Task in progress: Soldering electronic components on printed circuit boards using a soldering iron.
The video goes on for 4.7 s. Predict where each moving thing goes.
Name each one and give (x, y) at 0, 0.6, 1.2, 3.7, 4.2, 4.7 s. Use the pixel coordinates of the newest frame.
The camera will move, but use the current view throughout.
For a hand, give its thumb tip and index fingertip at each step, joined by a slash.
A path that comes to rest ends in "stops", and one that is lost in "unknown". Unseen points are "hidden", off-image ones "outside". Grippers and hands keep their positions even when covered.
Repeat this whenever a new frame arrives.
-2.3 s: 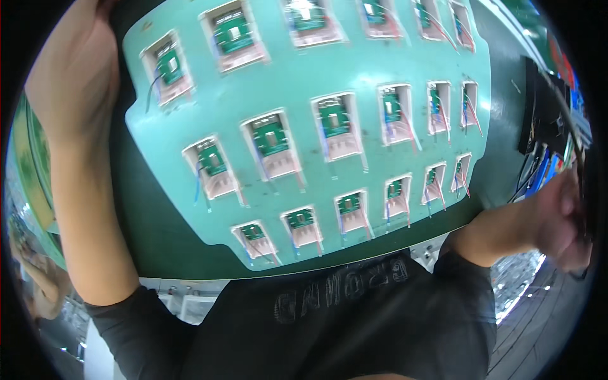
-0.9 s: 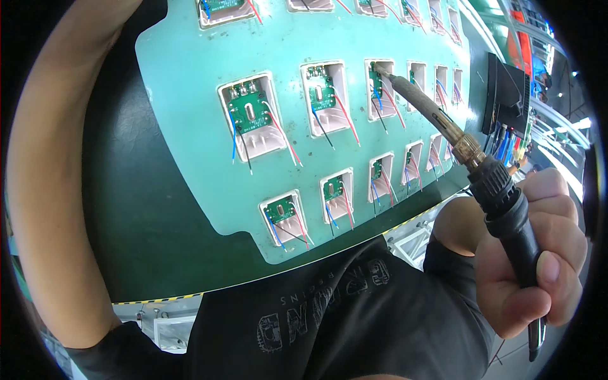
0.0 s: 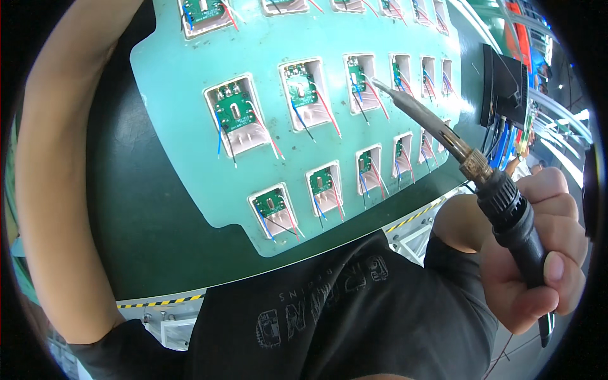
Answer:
soldering iron: (500, 199) (525, 178) (497, 166) hidden hidden (492, 252)
mint green cover plate with cutouts: (328, 95) (263, 102) (240, 118) (270, 73) (270, 73) (330, 61)
right hand: (538, 310)/(560, 261) (564, 236)/(568, 208) (551, 207)/(538, 189) unknown

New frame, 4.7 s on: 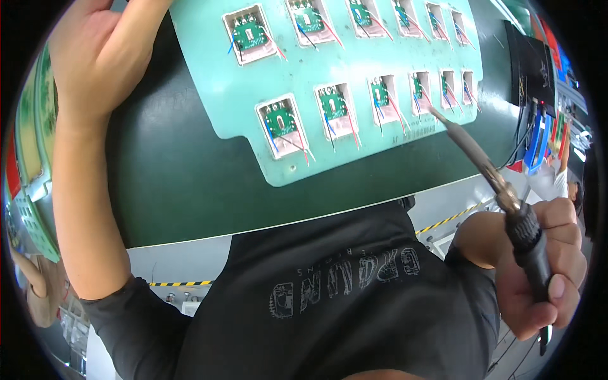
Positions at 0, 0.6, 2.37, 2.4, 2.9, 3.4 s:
soldering iron: (523, 228) (471, 191) (471, 182) (472, 182) (470, 188) (477, 194)
right hand: (546, 311)/(559, 278) (498, 346)/(528, 284) (497, 332)/(528, 262) stops

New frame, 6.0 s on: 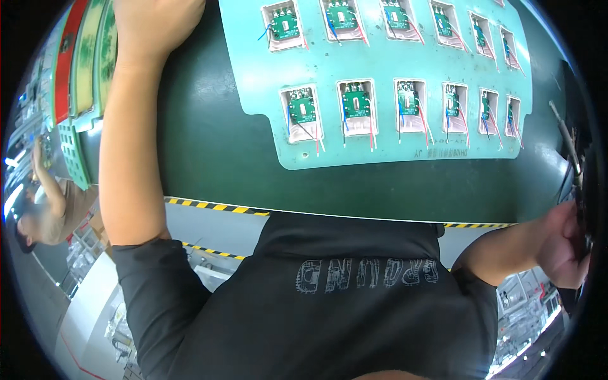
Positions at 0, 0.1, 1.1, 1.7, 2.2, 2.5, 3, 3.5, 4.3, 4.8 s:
soldering iron: hidden (579, 199) (472, 235) (468, 248) (464, 232) (468, 249) (429, 252) (413, 238) (405, 236) (519, 253)
mint green cover plate with cutouts: (389, 52) (388, 53) (392, 70) (388, 69) (384, 71) (388, 70) (394, 63) (395, 60) (398, 59) (400, 58)

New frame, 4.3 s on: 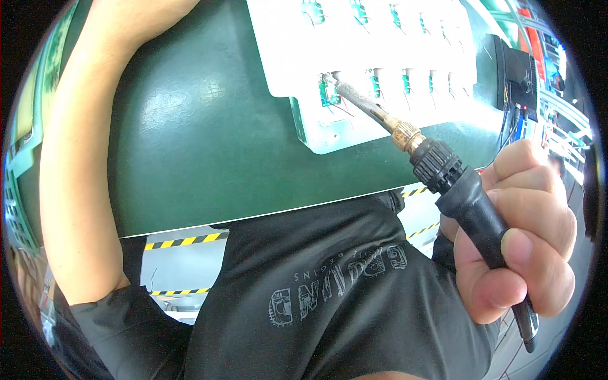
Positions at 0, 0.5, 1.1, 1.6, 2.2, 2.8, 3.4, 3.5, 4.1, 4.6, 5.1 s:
soldering iron: (447, 177) (506, 172) (514, 122) (514, 125) (513, 127) (514, 120) (527, 116) (527, 118) (528, 117) (525, 113) (529, 107)
mint green cover plate with cutouts: (380, 44) (380, 44) (426, 38) (426, 38) (426, 38) (428, 43) (390, 33) (385, 29) (386, 35) (349, 42) (346, 53)
right hand: (495, 324)/(523, 239) (558, 256)/(562, 215) (536, 161)/(534, 150) unknown

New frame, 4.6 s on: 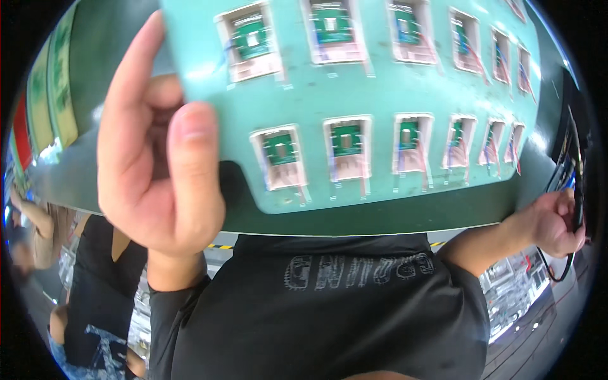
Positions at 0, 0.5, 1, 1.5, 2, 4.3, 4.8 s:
mint green cover plate with cutouts: (371, 76) (360, 83) (379, 45) (364, 33) (365, 24) (406, 59) (394, 70)
left hand: (189, 107)/(165, 23) (205, 103)/(178, 24) (196, 112)/(166, 39) (205, 140)/(165, 57) (222, 139)/(139, 49) (189, 116)/(125, 54) (180, 114)/(112, 60)

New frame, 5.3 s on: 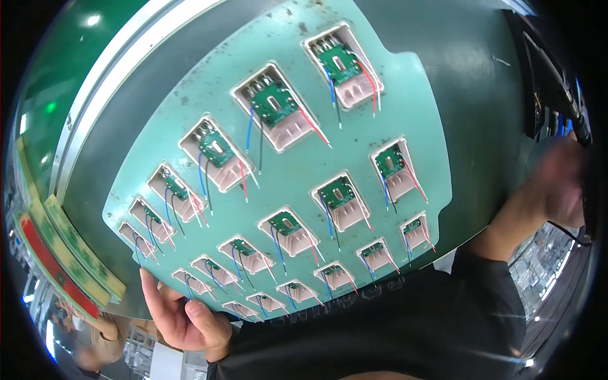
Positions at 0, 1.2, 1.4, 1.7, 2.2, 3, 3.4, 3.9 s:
soldering iron: (576, 119) (554, 93) (562, 92) (556, 76) (555, 94) (572, 133) (558, 105) (559, 98)
mint green cover plate with cutouts: (285, 190) (225, 315) (73, 348) (61, 310) (101, 327) (101, 327) (101, 327) hidden
red tray with mint green cover: (52, 271) (52, 271) (52, 271) (52, 271) (52, 271) (52, 271) (52, 271) (56, 247)
left hand: (189, 304)/(135, 270) (141, 349)/(124, 310) (115, 378)/(98, 359) (91, 331)/(84, 324) (123, 320)/(93, 329) unknown

